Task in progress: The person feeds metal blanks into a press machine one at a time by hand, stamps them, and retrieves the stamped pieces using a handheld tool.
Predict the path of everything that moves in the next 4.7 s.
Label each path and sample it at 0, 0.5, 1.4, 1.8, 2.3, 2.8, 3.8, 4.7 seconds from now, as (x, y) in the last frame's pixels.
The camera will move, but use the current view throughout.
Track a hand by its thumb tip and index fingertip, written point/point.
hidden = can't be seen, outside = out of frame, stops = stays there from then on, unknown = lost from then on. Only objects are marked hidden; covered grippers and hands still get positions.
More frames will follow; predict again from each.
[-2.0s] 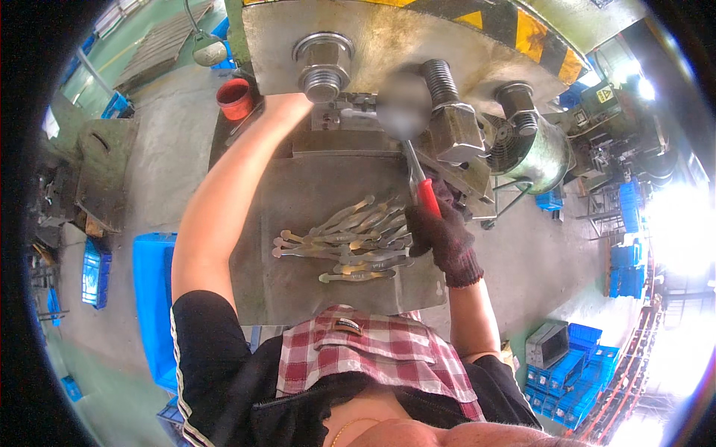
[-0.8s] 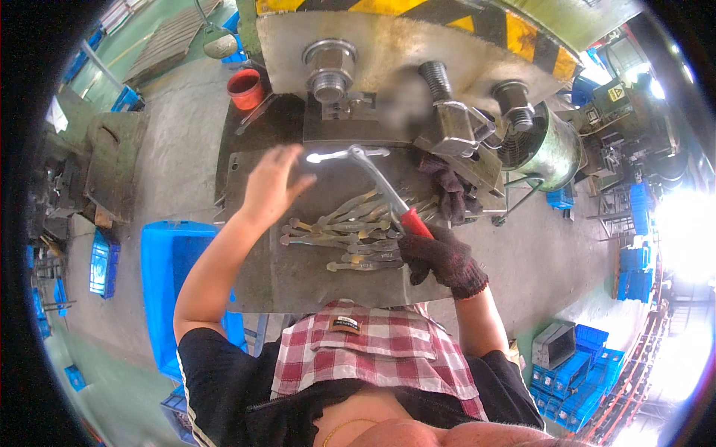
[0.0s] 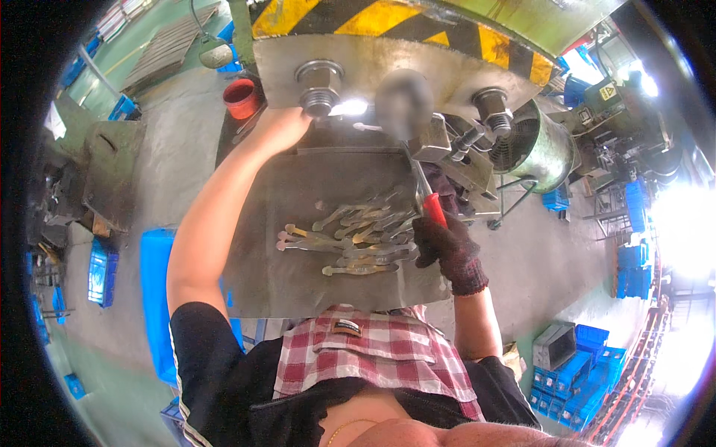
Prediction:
red-handled metal pickup tool: (426, 192) (407, 152) (381, 196) (404, 192) (431, 188) (403, 153) (391, 194) (426, 191)
slender metal blank: (375, 129) (365, 97) hidden hidden hidden hidden hidden hidden
slender metal blank: (339, 110) (286, 96) (338, 160) (361, 152) hidden hidden hidden hidden
slender metal blank: hidden hidden hidden (332, 216) (333, 111) (287, 98) (337, 154) (377, 131)
slender metal blank: (342, 212) (342, 212) (342, 212) (342, 212) (342, 212) (342, 212) (342, 212) (336, 117)
left hand: (313, 113)/(308, 114) (274, 96)/(274, 102) (313, 173)/(316, 158) (326, 209)/(324, 192) (319, 120)/(309, 120) (276, 86)/(277, 89) (304, 166)/(305, 173) (317, 119)/(310, 122)
right hand: (426, 219)/(418, 222) (395, 176)/(400, 177) (399, 235)/(393, 244) (412, 233)/(408, 236) (434, 212)/(426, 213) (385, 174)/(391, 181) (397, 237)/(398, 236) (429, 218)/(420, 218)

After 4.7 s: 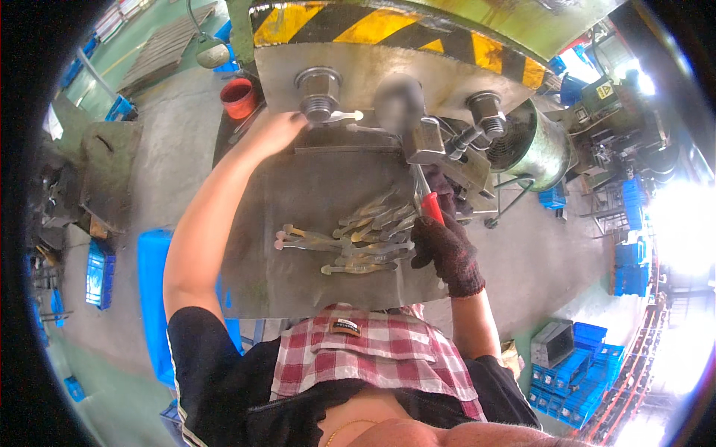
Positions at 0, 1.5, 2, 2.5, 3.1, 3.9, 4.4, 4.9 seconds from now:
red-handled metal pickup tool: (424, 191) (367, 206) (406, 192) (414, 168) (394, 135) (383, 192) (419, 184) (395, 137)
slender metal blank: (333, 117) (323, 172) (358, 147) (382, 122) (361, 95) hidden hidden hidden
slender metal blank: (311, 244) (311, 244) (308, 193) (294, 163) (277, 121) (339, 150) (375, 130) (358, 94)
slender metal blank: hidden hidden hidden (294, 183) (294, 183) (289, 189) (321, 126) (281, 96)
left hand: (315, 119)/(307, 122) (297, 186)/(298, 169) (286, 207)/(282, 196) (316, 82)/(312, 78) (256, 138)/(262, 148) (277, 205)/(266, 193) (308, 126)/(298, 127) (270, 87)/(270, 87)
right hand: (427, 217)/(418, 218) (392, 242)/(385, 250) (415, 229)/(405, 230) (413, 202)/(409, 208) (394, 169)/(399, 174) (392, 233)/(389, 233) (419, 219)/(414, 221) (394, 172)/(398, 175)

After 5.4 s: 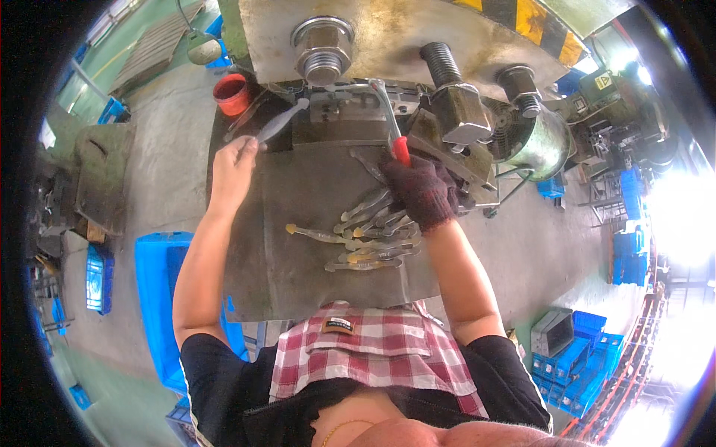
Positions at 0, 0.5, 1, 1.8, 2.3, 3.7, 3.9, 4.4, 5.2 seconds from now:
red-handled metal pickup tool: (393, 129) (368, 197) (391, 182) (413, 156) (399, 129) (431, 188) (416, 168) (393, 128) (379, 190)
slender metal blank: (279, 122) (322, 160) (357, 142) (369, 112) (358, 87) hidden hidden hidden hidden
slender metal blank: (319, 235) (319, 235) (314, 237) (282, 166) (260, 109) (378, 139) (374, 123) (362, 87) hidden
slender metal blank: (371, 170) (371, 170) (371, 170) (371, 170) (371, 170) (333, 146) (330, 96) (265, 103) (338, 150)
left hand: (254, 140)/(260, 148) (286, 153)/(291, 163) (290, 242)/(288, 231) (305, 68)/(299, 59) (241, 125)/(247, 135) (309, 148)/(306, 144) (314, 100)/(305, 95) (257, 108)/(258, 111) (310, 162)/(316, 149)
right hand: (384, 164)/(390, 173) (384, 236)/(380, 236) (409, 225)/(403, 210) (424, 196)/(420, 182) (404, 166)/(402, 164) (430, 220)/(423, 218) (426, 209)/(419, 216) (384, 163)/(391, 168) (399, 233)/(390, 244)

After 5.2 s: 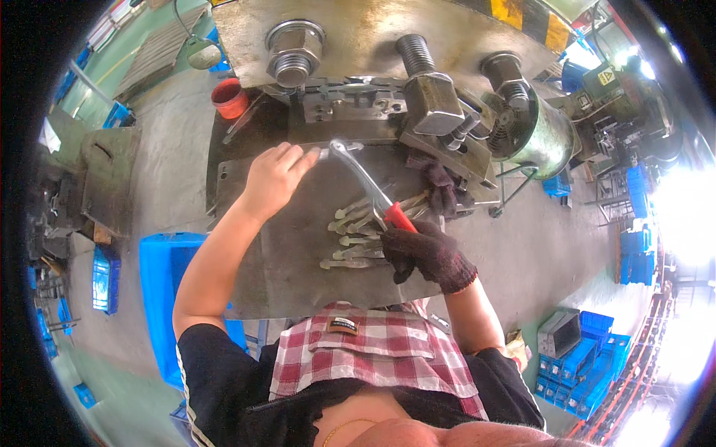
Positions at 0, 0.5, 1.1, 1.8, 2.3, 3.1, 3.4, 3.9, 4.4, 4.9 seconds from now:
red-handled metal pickup tool: (374, 190) (441, 190) (428, 188) (381, 132) (367, 187) (400, 190) (411, 186) (388, 190) (372, 200) (407, 162)
slender metal blank: (331, 151) (353, 142) (376, 134) hidden hidden hidden hidden hidden hidden hidden
slender metal blank: hidden hidden (322, 108) (265, 110) (306, 149) (371, 157) (366, 142) (336, 150) (335, 158) (366, 115)
slender metal blank: hidden hidden (328, 180) (328, 180) (328, 180) (316, 175) (333, 101) (316, 109) (310, 132) (255, 127)
left hand: (305, 165)/(311, 152) (393, 225)/(380, 204) (302, 114)/(296, 112) (247, 124)/(245, 119) (284, 161)/(292, 144) (295, 183)/(292, 181) (311, 103)/(303, 106) (298, 123)/(302, 132) (301, 156)/(306, 155) (262, 152)/(274, 150)
right hand: (394, 232)/(387, 243) (446, 234)/(438, 239) (432, 221)/(425, 229) (371, 167)/(375, 172) (386, 226)/(381, 234) (404, 235)/(405, 231) (417, 236)/(415, 232) (406, 235)/(402, 229) (384, 243)/(381, 246) (402, 207)/(399, 207)

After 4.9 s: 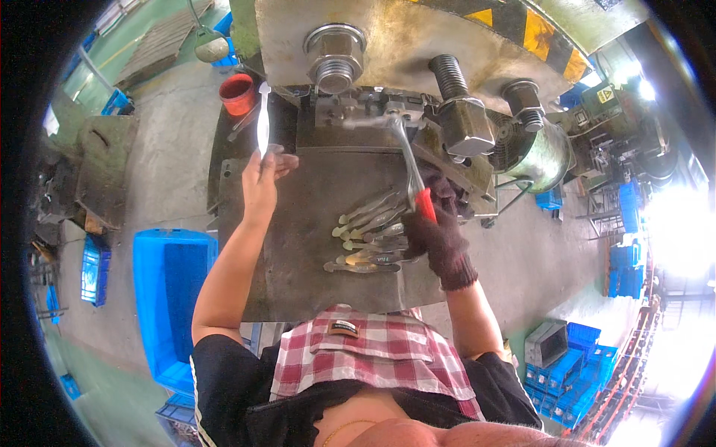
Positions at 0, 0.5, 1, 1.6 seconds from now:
red-handled metal pickup tool: (414, 171) (391, 138) (369, 207) (420, 212)
slender metal blank: (378, 122) (371, 94) (360, 94) hidden
slender metal blank: (263, 125) (268, 134) (319, 169) (376, 167)
left hand: (269, 151)/(280, 150) (274, 163)/(285, 161) (296, 177)/(296, 179) (334, 211)/(337, 190)
right hand: (407, 215)/(403, 215) (380, 176)/(385, 181) (394, 242)/(389, 245) (428, 258)/(422, 251)

